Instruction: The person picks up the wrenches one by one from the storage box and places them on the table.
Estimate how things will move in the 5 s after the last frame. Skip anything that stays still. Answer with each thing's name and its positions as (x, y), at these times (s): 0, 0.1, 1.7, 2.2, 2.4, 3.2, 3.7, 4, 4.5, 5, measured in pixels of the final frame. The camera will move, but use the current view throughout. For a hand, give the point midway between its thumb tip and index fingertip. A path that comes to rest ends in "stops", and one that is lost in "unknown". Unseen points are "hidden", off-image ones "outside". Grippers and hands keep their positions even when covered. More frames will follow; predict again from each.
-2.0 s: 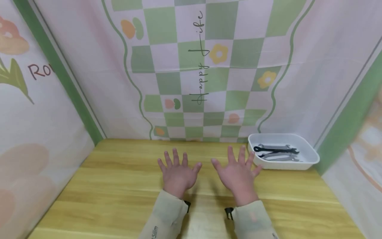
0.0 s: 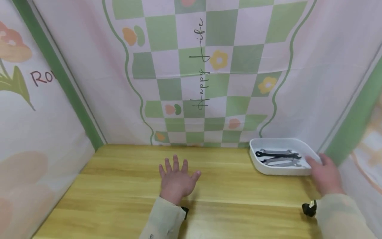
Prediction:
white plastic storage box: (285, 157) (285, 157) (278, 162) (278, 162) (274, 164) (259, 175) (251, 181) (251, 181) (244, 181) (237, 183)
large black wrench: (278, 155) (278, 155) (273, 160) (272, 160) (268, 162) (254, 172) (246, 178) (246, 178) (239, 178) (233, 179)

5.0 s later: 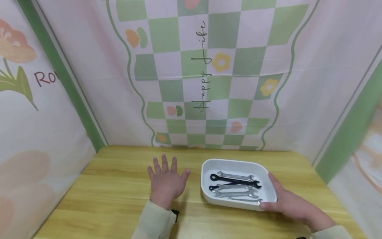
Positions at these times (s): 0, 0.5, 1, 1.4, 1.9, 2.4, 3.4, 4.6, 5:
white plastic storage box: (238, 185) (229, 186) (222, 188) (221, 189) (217, 189) (218, 190) (211, 188) stops
large black wrench: (235, 181) (227, 183) (221, 185) (219, 185) (216, 185) (216, 186) (210, 184) stops
right hand: (274, 187) (265, 188) (258, 190) (257, 191) (254, 192) (254, 191) (246, 189) stops

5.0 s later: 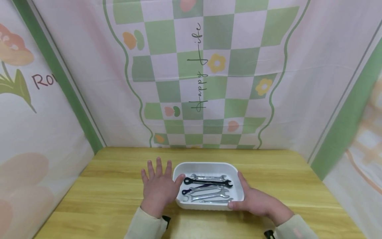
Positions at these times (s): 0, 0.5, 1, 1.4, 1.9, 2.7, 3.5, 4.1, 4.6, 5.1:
left hand: (184, 168) (188, 167) (191, 174) (189, 183) (187, 185) stops
right hand: (243, 187) (243, 187) (243, 187) (243, 187) (243, 187) (244, 187) (243, 187) (243, 187) (255, 170) (271, 145)

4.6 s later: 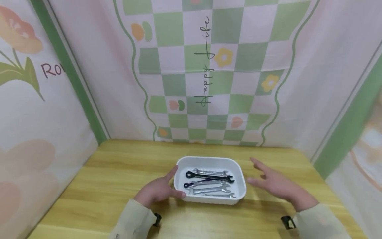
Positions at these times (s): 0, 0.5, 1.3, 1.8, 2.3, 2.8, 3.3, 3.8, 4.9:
right hand: (257, 167) (274, 143) (250, 146) (222, 156) (214, 165) (210, 174) (207, 176) (204, 178) (201, 179)

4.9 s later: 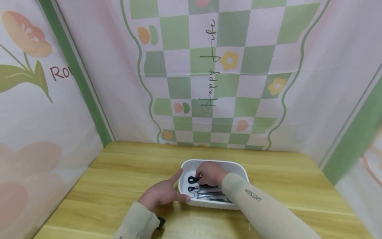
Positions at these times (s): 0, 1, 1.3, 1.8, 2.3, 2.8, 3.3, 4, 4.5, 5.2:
large black wrench: (212, 182) (212, 181) (212, 179) (211, 173) (213, 167) (216, 162) (225, 155) (257, 156) (272, 162) (306, 191)
right hand: (205, 182) (205, 179) (205, 176) (205, 168) (206, 160) (210, 154) (220, 146) (250, 143) (265, 146) (302, 172)

